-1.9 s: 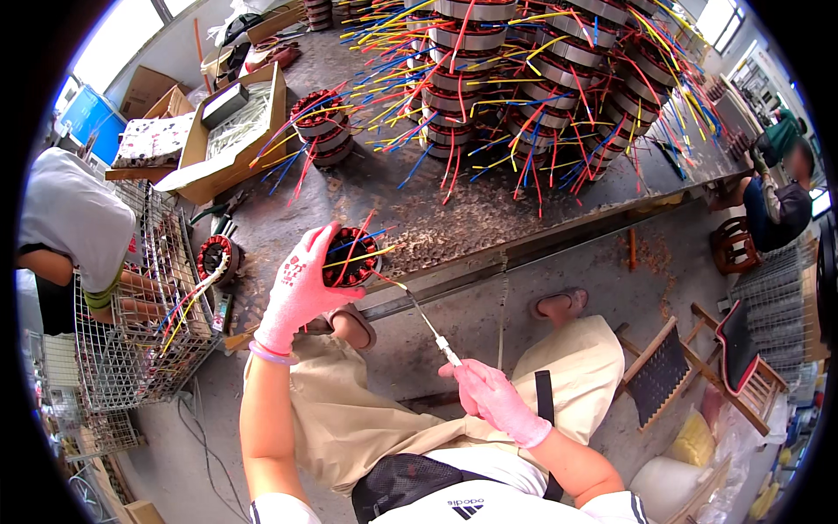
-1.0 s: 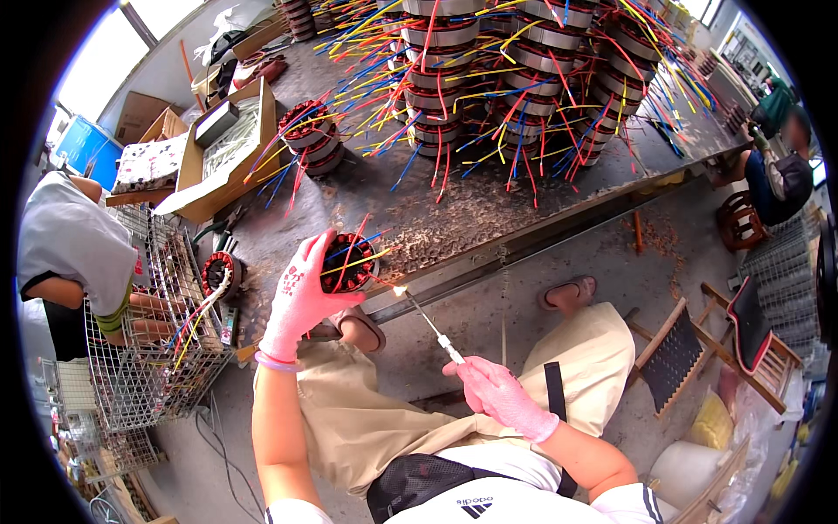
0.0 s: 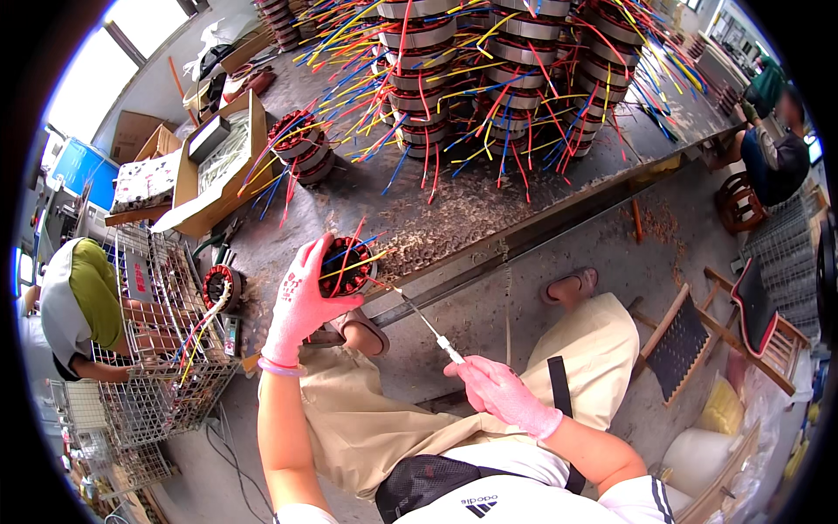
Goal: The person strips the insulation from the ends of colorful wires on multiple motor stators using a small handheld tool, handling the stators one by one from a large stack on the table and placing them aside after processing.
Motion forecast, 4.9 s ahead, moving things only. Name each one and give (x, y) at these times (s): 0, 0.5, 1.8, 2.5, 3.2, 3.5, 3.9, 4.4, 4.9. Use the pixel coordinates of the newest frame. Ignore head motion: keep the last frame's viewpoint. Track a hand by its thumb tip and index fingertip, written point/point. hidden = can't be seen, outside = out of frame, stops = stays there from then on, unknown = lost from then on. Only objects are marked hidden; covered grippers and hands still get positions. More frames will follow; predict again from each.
motor stator with colored wires: (346, 266) hidden hidden (343, 267) (326, 259) stops

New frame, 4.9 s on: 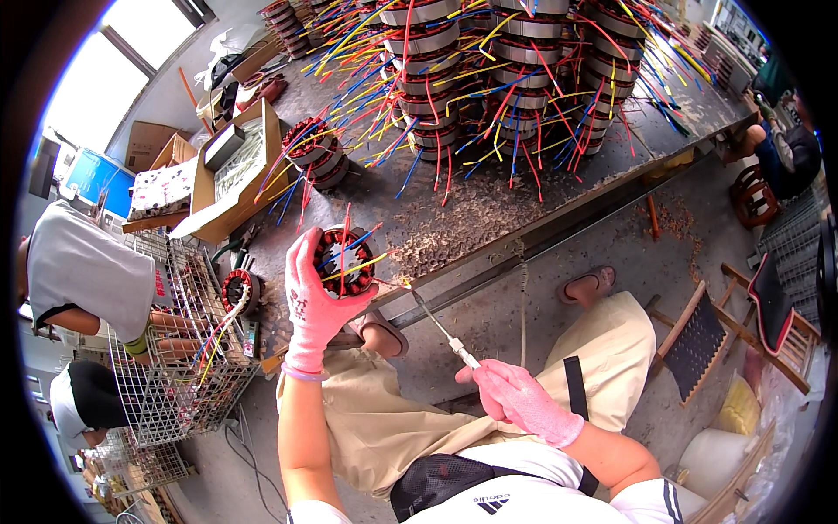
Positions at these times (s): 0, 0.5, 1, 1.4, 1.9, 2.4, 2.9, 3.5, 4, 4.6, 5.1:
motor stator with colored wires: (343, 262) (344, 261) (362, 276) (364, 276) stops
left hand: (368, 287)/(317, 229) (368, 287)/(319, 228) (371, 310)/(355, 240) (371, 311)/(360, 241) stops
right hand: (478, 369)/(459, 381) (482, 370)/(462, 380) (485, 363)/(469, 369) (480, 363)/(466, 367) (480, 361)/(465, 367) (485, 360)/(468, 362) (483, 360)/(466, 365) stops

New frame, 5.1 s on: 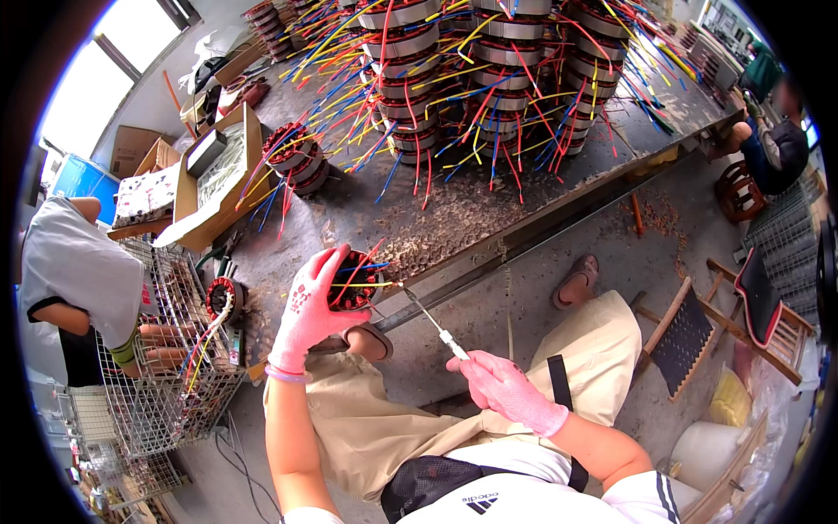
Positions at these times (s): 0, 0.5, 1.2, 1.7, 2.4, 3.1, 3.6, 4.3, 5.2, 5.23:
thin white-handled torch tool: (446, 338) (446, 337) (446, 338) (448, 337) (444, 337) (457, 336) (484, 335) (456, 335) stops
right hand: (464, 364)/(450, 372) (465, 362)/(450, 372) (464, 362)/(448, 372) (463, 363)/(448, 372) (461, 361)/(446, 369) (473, 362)/(457, 369) (499, 362)/(477, 365) (474, 359)/(457, 363) stops

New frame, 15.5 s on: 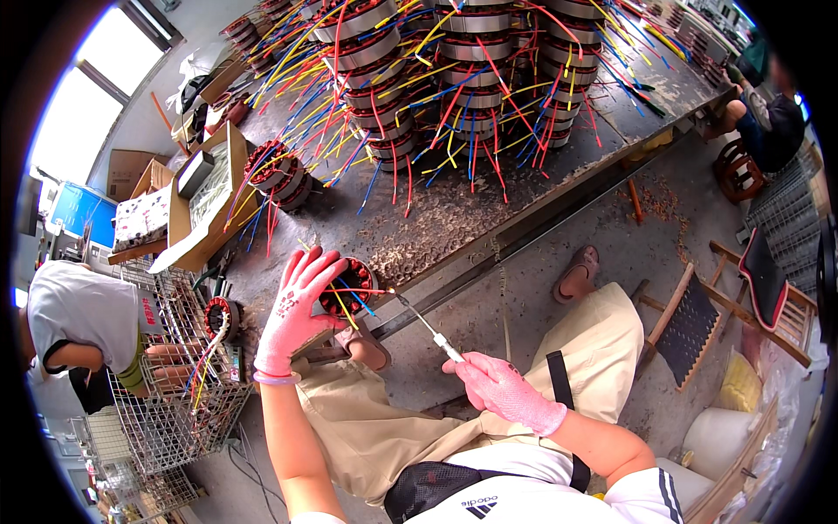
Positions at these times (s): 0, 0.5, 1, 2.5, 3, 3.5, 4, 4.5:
motor stator with colored wires: (345, 288) (345, 289) (340, 289) (258, 151) (249, 152) stops
thin white-handled torch tool: (441, 341) (442, 340) (483, 334) (547, 299) (562, 307) (581, 299) (517, 324) (468, 340)
motor stator with colored wires: (355, 20) (355, 20) (355, 20) (355, 20) (355, 20) (356, 25) (307, 222) (347, 282)
right hand: (458, 365)/(444, 371) (459, 365)/(446, 375) (502, 362)/(482, 363) (561, 330)/(537, 333) (576, 340)/(570, 364) (593, 331)/(577, 345) (535, 357)/(511, 353) (486, 365)/(471, 366)

